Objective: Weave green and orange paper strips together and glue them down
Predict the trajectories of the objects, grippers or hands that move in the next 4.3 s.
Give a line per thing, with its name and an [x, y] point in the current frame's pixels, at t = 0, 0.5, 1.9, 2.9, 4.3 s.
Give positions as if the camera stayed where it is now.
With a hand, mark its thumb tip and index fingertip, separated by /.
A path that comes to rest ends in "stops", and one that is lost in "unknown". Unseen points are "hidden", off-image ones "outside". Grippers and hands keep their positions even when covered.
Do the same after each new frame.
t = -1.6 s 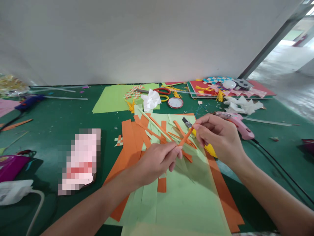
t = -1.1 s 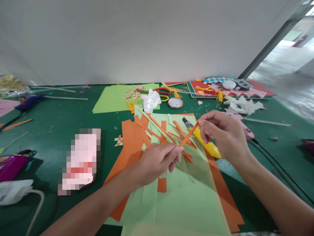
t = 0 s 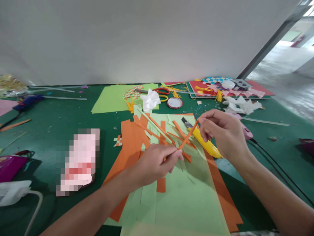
orange paper strip: [188, 135] [187, 135] [182, 129] stops
left hand: [179, 151]/[179, 165] [169, 137]/[168, 152] [165, 145]/[167, 146] [171, 152]/[169, 156] [165, 133]/[168, 134]
right hand: [198, 119]/[200, 123] [200, 119]/[201, 124] [174, 166]/[175, 155] [185, 158]/[183, 163] [232, 106]/[232, 115]

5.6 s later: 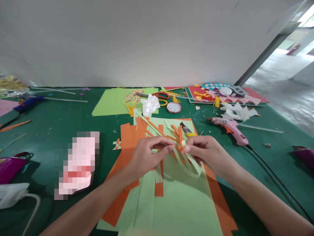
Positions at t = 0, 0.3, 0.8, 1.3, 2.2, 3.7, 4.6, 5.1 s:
light green paper strip: [195, 176] [186, 167] [184, 170] [183, 167] [194, 176] [172, 181] [172, 186] [169, 189]
left hand: [173, 146]/[175, 147] [171, 146]/[175, 147] [172, 146]/[175, 148] [173, 147]/[174, 144] [178, 151]/[178, 142] [177, 150]/[178, 139] [178, 152]/[179, 142] [179, 155]/[181, 142]
right hand: [181, 147]/[187, 156] [173, 149]/[185, 159] [173, 151]/[186, 160] [174, 149]/[179, 156] [174, 154]/[177, 164] [177, 152]/[168, 147] [179, 152]/[169, 149] [179, 153]/[171, 153]

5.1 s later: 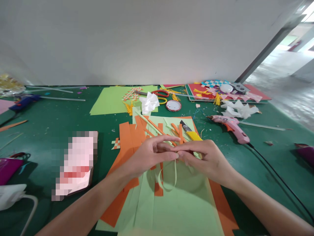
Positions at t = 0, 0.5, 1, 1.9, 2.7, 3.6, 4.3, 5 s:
light green paper strip: [168, 189] [168, 186] [169, 184] [166, 183] [178, 148] [180, 143] [181, 136] [179, 133]
left hand: [179, 154]/[181, 141] [178, 154]/[181, 142] [178, 151]/[179, 140] [182, 157]/[184, 150] [179, 150]/[174, 168] [176, 151]/[173, 167] [168, 139]/[169, 157] [164, 139]/[172, 133]
right hand: [179, 153]/[170, 152] [180, 152]/[171, 150] [180, 154]/[167, 147] [177, 153]/[176, 158] [183, 144]/[182, 149] [190, 136]/[189, 140] [196, 128]/[195, 132] [199, 126]/[198, 129]

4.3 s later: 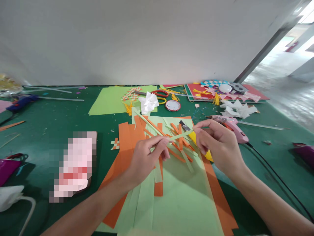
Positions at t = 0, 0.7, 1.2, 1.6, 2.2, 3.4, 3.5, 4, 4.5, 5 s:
light green paper strip: [181, 136] [179, 133] [179, 133] [178, 135] [179, 134] [179, 132] [178, 134] [176, 143] [172, 143] [176, 146]
left hand: [168, 139]/[168, 157] [163, 139]/[171, 133] [165, 140]/[169, 130] [161, 137]/[167, 126] [167, 141]/[170, 135] [162, 137]/[170, 129] [164, 139]/[170, 129] [170, 144]/[176, 133] [173, 145]/[174, 140] [173, 145]/[174, 140]
right hand: [196, 128]/[195, 132] [198, 126]/[197, 129] [198, 125]/[197, 127] [198, 124]/[197, 126] [196, 126]/[196, 128] [197, 125]/[194, 126] [199, 124]/[194, 120] [180, 144]/[175, 142] [177, 149]/[173, 144] [176, 152]/[176, 150]

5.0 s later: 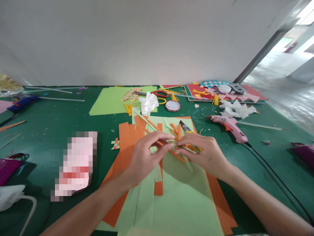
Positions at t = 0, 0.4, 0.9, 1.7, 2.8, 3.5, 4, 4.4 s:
orange paper strip: [179, 132] [179, 132] [179, 132] [179, 132] [180, 141] [178, 142] [179, 136] [183, 133]
light green paper strip: [176, 146] [179, 161] [173, 152] [188, 144] [193, 128] [200, 124] [199, 124] [201, 121]
left hand: [173, 144]/[174, 140] [175, 148]/[177, 136] [177, 150]/[179, 137] [177, 153]/[179, 137] [181, 160]/[181, 149] [177, 156]/[173, 152] [169, 146]/[170, 150] [168, 141]/[170, 144]
right hand: [176, 151]/[176, 149] [180, 148]/[178, 145] [190, 131]/[189, 132] [178, 155]/[173, 150] [194, 126]/[194, 130] [200, 122]/[199, 126] [202, 121]/[202, 124] [208, 118]/[208, 121]

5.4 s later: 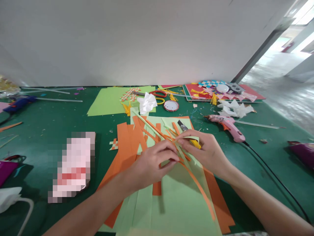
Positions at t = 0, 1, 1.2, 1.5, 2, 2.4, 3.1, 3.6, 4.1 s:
orange paper strip: [192, 176] [183, 169] [182, 168] [177, 162] [178, 161] [177, 163] [178, 167] [178, 165] [176, 164]
light green paper strip: [192, 138] [191, 139] [192, 139] [184, 138] [182, 134] [180, 148] [183, 156] [188, 153] [177, 147]
left hand: [177, 161]/[181, 164] [170, 152]/[175, 154] [170, 152]/[175, 153] [169, 151]/[174, 155] [173, 156]/[178, 158] [174, 157]/[178, 159] [175, 159]/[178, 166] [173, 159]/[180, 163] [171, 157]/[179, 162]
right hand: [180, 141]/[177, 142] [184, 140]/[179, 132] [190, 136]/[182, 132] [187, 137]/[183, 131] [189, 135]/[185, 129] [178, 147]/[175, 138] [174, 150]/[171, 130] [180, 142]/[179, 116] [173, 155]/[172, 147]

